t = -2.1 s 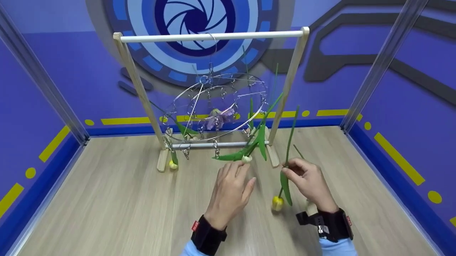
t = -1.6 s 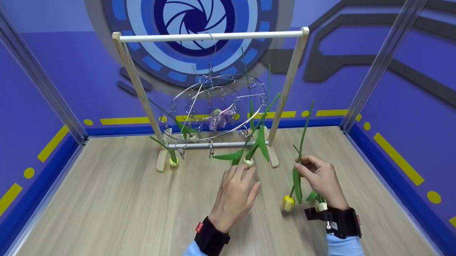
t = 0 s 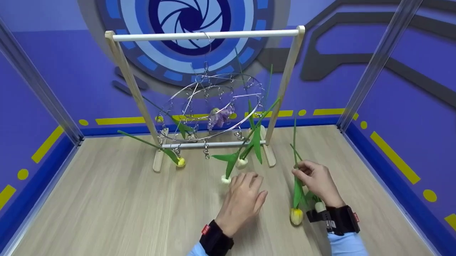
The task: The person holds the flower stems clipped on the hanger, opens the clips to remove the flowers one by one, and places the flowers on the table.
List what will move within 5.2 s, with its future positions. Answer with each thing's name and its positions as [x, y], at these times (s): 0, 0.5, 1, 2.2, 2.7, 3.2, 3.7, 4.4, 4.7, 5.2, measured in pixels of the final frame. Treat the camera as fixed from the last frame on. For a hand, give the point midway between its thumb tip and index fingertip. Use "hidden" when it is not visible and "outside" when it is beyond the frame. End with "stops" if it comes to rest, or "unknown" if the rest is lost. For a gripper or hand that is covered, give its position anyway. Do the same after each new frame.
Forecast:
yellow tulip: [296, 175] [296, 175] [295, 177] [294, 182] [292, 183] [291, 184] [290, 195] stops
left hand: [267, 187] [267, 187] [267, 189] [271, 196] [271, 196] [271, 197] [270, 195] [261, 182] [256, 176] [249, 172]
right hand: [295, 172] [294, 172] [295, 174] [296, 183] [295, 188] [293, 195] [292, 193] [287, 184] [278, 183] [261, 177]

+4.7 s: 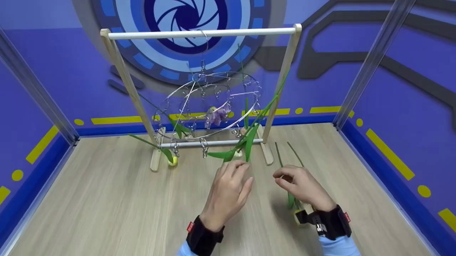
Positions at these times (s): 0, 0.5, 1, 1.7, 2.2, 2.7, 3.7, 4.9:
white tulip with spread leaves: [237, 148] [237, 148] [237, 148] [240, 152] [241, 157] [237, 162] [233, 164] [231, 164]
left hand: [254, 174] [247, 170] [239, 163] [238, 163] [241, 167] [237, 166] [229, 149] [228, 152]
right hand: [276, 181] [259, 175] [248, 169] [247, 157] [243, 161] [239, 167] [234, 170] [233, 173]

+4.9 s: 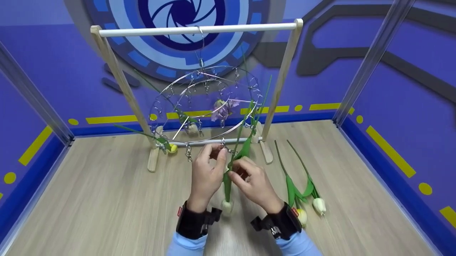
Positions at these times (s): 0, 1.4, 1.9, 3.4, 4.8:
white tulip with spread leaves: [231, 165] [234, 167] [235, 167] [236, 168] [246, 170]
right hand: [233, 173] [236, 175] [237, 176] [238, 177] [248, 177]

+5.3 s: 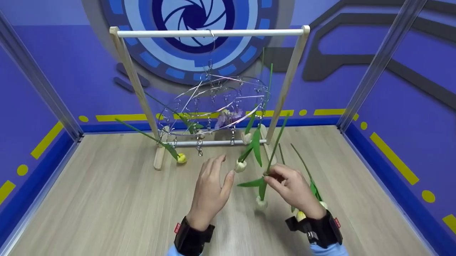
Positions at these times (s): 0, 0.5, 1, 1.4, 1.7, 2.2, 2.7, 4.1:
white tulip with spread leaves: [267, 172] [275, 172] [277, 172] [278, 171] [279, 171] [278, 171] [276, 173] [268, 184]
left hand: [231, 165] [230, 169] [230, 169] [230, 170] [230, 170] [232, 171] [240, 176] [246, 183]
right hand: [267, 180] [275, 181] [277, 181] [278, 181] [279, 180] [278, 179] [276, 180] [270, 183]

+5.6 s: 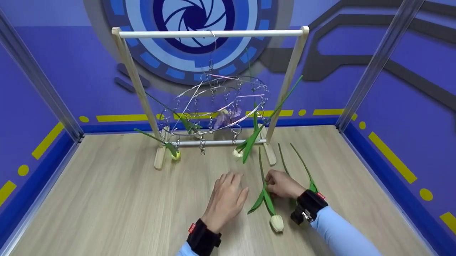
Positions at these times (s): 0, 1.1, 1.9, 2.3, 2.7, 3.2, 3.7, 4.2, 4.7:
left hand: [248, 183] [245, 180] [245, 167] [248, 162] [253, 163] stops
right hand: [269, 187] [269, 182] [264, 171] [266, 166] [265, 162] [261, 163] [259, 165] [264, 157] [262, 136]

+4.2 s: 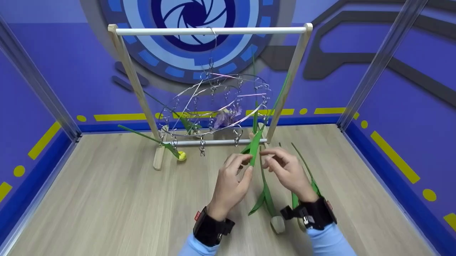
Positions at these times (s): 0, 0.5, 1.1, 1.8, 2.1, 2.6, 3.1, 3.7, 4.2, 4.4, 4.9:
white tulip: [256, 139] [259, 139] [255, 144] [241, 152] [234, 156] [230, 161] stops
left hand: [255, 164] [257, 166] [255, 169] [237, 153] [231, 151] [224, 151] [222, 151] [222, 150] [221, 152] stops
right hand: [266, 158] [264, 136] [255, 145] [241, 159] [235, 164] [231, 169] [230, 170] [228, 169] [228, 172] stops

